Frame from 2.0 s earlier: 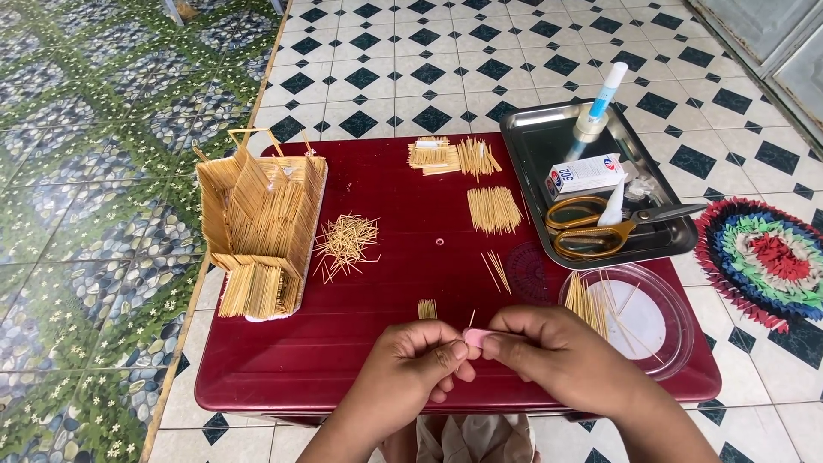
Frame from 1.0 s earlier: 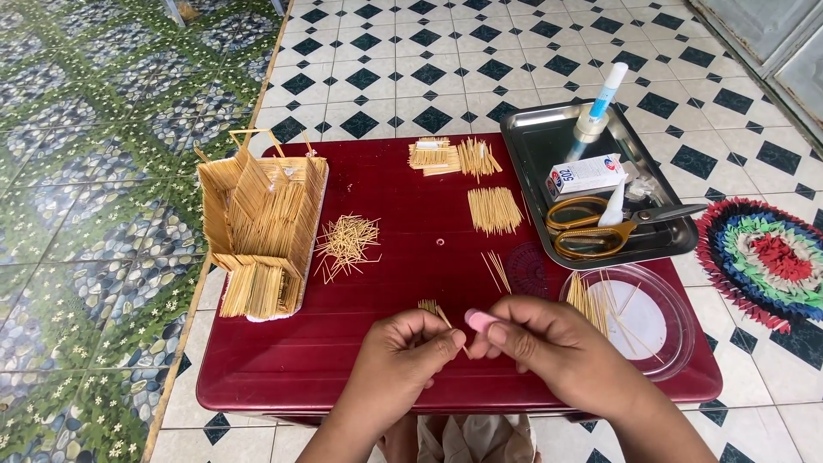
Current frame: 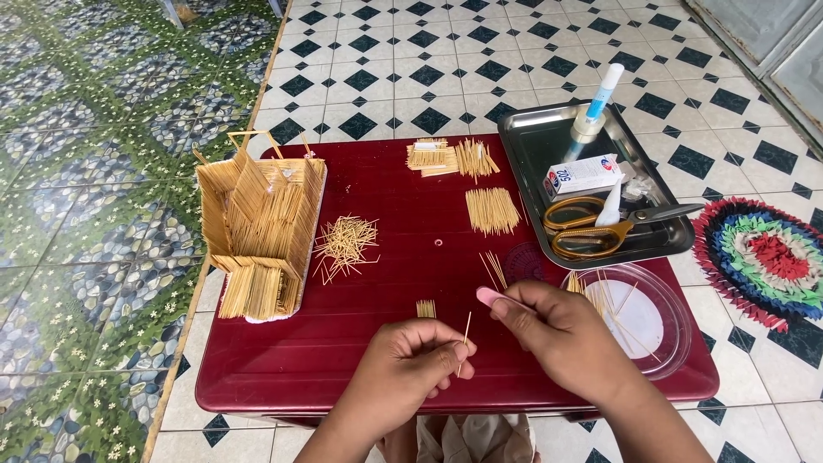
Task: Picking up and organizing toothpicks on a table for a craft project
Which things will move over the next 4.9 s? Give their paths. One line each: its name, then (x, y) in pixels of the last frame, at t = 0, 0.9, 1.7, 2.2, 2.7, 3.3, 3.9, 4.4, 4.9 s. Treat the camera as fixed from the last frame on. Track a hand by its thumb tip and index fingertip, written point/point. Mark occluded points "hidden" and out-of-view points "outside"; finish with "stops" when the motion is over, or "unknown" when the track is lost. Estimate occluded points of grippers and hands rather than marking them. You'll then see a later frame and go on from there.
small pink tool: (490, 297) (519, 303) (501, 337) (496, 347) (496, 345) (497, 339) (505, 332) stops
wooden toothpick: (464, 343) (462, 342) (459, 349) (454, 358) (454, 355) (454, 355) (450, 348) (460, 354) (468, 338)
left hand: (465, 348)/(474, 354) (466, 348)/(468, 352) (454, 329)/(461, 332) (450, 328)/(450, 333) (448, 325)/(449, 332) (443, 323)/(444, 328) (431, 318)/(436, 322) (457, 333)/(458, 334) (460, 334)/(467, 322)
right hand: (486, 308)/(490, 335) (502, 329)/(497, 314) (462, 396)/(454, 313) (457, 403)/(447, 321) (458, 401)/(453, 317) (463, 398)/(465, 318) (466, 387)/(477, 304) (469, 382)/(466, 303) (466, 376)/(469, 293)

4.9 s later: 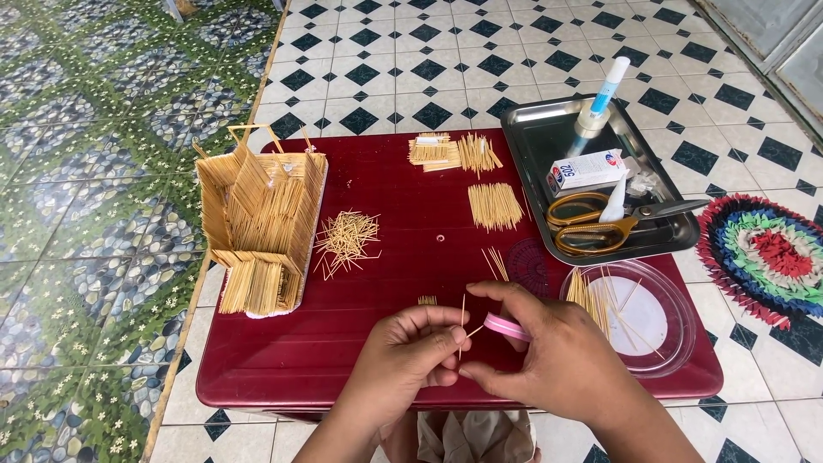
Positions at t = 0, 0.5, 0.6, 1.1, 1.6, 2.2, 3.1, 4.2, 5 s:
small pink tool: (507, 327) (517, 325) (515, 324) (524, 305) (544, 291) (514, 313) (511, 317) (583, 268) (572, 275)
wooden toothpick: (471, 334) (464, 334) (467, 335) (463, 318) (445, 302) (468, 326) (470, 330) (473, 166) hidden
wooden toothpick: (462, 325) (459, 321) (462, 325) (461, 317) (445, 299) (467, 327) (468, 331) hidden (416, 299)
left hand: (463, 331)/(470, 318) (460, 326)/(469, 319) (463, 329)/(473, 324) (458, 333)/(463, 329) (441, 316)/(446, 313) (466, 337)/(472, 338) (469, 338)/(473, 340) (478, 174)/(476, 167) (424, 306)/(432, 289)
right hand: (469, 373)/(472, 289) (476, 337)/(472, 325) (478, 332)/(475, 332) (490, 311)/(488, 303) (511, 298)/(503, 292) (474, 322)/(466, 326) (474, 324)/(470, 333) (554, 267)/(543, 262) (541, 273)/(530, 270)

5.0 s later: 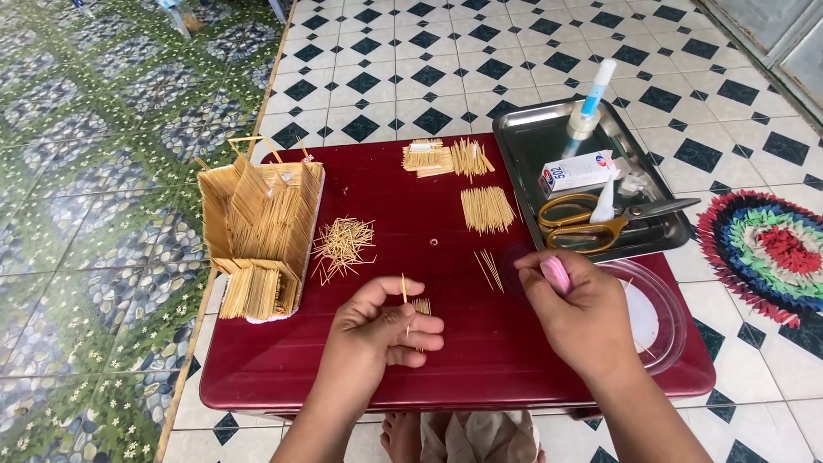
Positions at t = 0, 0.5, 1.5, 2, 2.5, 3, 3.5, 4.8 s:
small pink tool: (556, 274) (551, 277) (551, 276) (558, 274) (580, 283) (598, 291) (524, 300) (470, 309)
wooden toothpick: hidden hidden hidden hidden hidden hidden (491, 296) (444, 304)
left hand: (412, 307)/(421, 291) (389, 329)/(399, 322) (326, 257)/(355, 243) (326, 246)/(339, 205) (385, 243)/(400, 222) (394, 282)/(411, 275) (426, 304)/(441, 300) (450, 322)/(448, 319)
right hand: (525, 273)/(515, 270) (521, 277)/(512, 268) (522, 276)/(511, 271) (530, 270)/(519, 266) (600, 300)/(634, 319) (579, 310)/(616, 325) (495, 317)/(497, 325) (475, 313)/(455, 315)

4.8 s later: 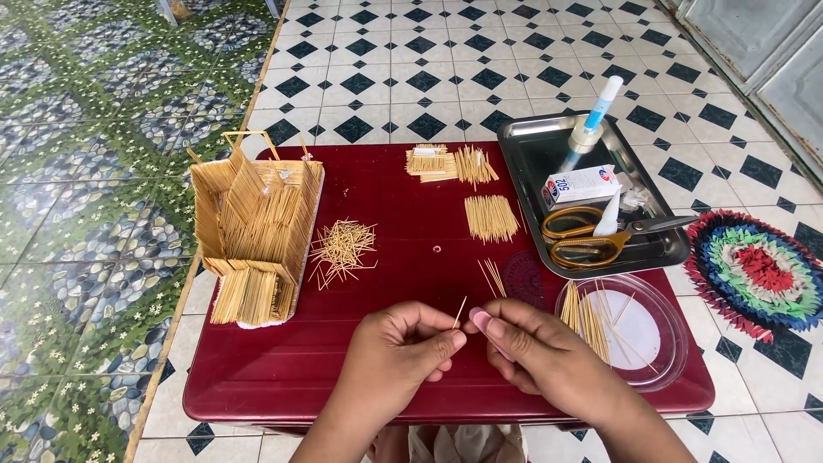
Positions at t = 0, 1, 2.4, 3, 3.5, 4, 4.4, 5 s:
small pink tool: (484, 322) (465, 323) (461, 341) (475, 304) (487, 299) (488, 302) (490, 305) (496, 351)
wooden toothpick: (458, 316) (461, 329) (448, 329) (463, 331) (461, 330) (460, 332) (460, 334) (465, 337)
left hand: (464, 336)/(461, 332) (462, 347)/(459, 352) (451, 332)/(451, 343) (461, 348)/(467, 348) (456, 340)/(467, 350) (454, 341)/(468, 351) stops
right hand: (490, 326)/(467, 328) (476, 327)/(481, 343) (474, 344)/(467, 350) (487, 313)/(485, 328) (493, 308)/(486, 318) (500, 308)/(502, 327) (492, 309)/(502, 315) (458, 388)/(464, 295)

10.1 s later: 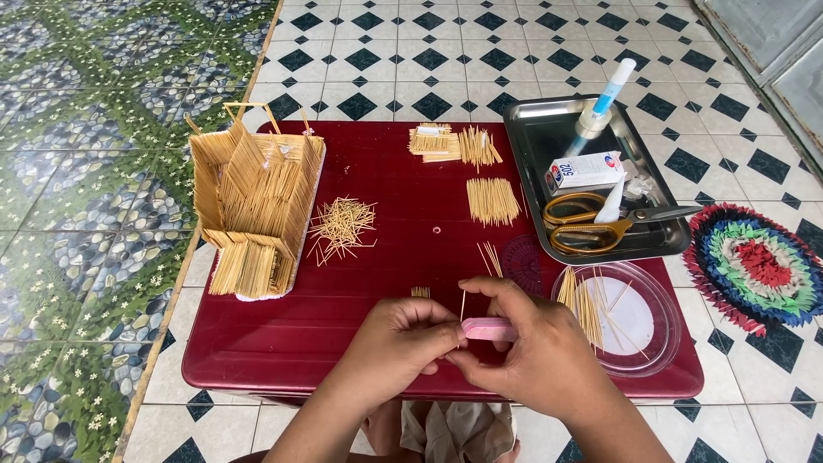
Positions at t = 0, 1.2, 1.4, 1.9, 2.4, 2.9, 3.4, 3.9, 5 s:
small pink tool: (487, 329) (489, 328) (487, 328) (487, 329) (487, 329) (487, 329) (488, 329) (488, 329) (605, 261)
wooden toothpick: (462, 320) (461, 318) (461, 318) (460, 318) (461, 318) (460, 320) (462, 320) (460, 320) (494, 258)
left hand: (466, 329)/(467, 336) (467, 330)/(466, 335) (468, 328)/(462, 335) (466, 333)/(460, 341) (461, 333)/(467, 339) (459, 330)/(465, 337) (462, 331)/(466, 340) (465, 331)/(464, 340) (488, 259)/(493, 266)
right hand: (455, 360)/(463, 285) (458, 357)/(465, 287) (459, 355)/(465, 286) (459, 355)/(463, 288) (460, 355)/(464, 288) (456, 358)/(464, 287) (460, 356)/(465, 288) (459, 356)/(464, 288) (581, 259)/(592, 231)

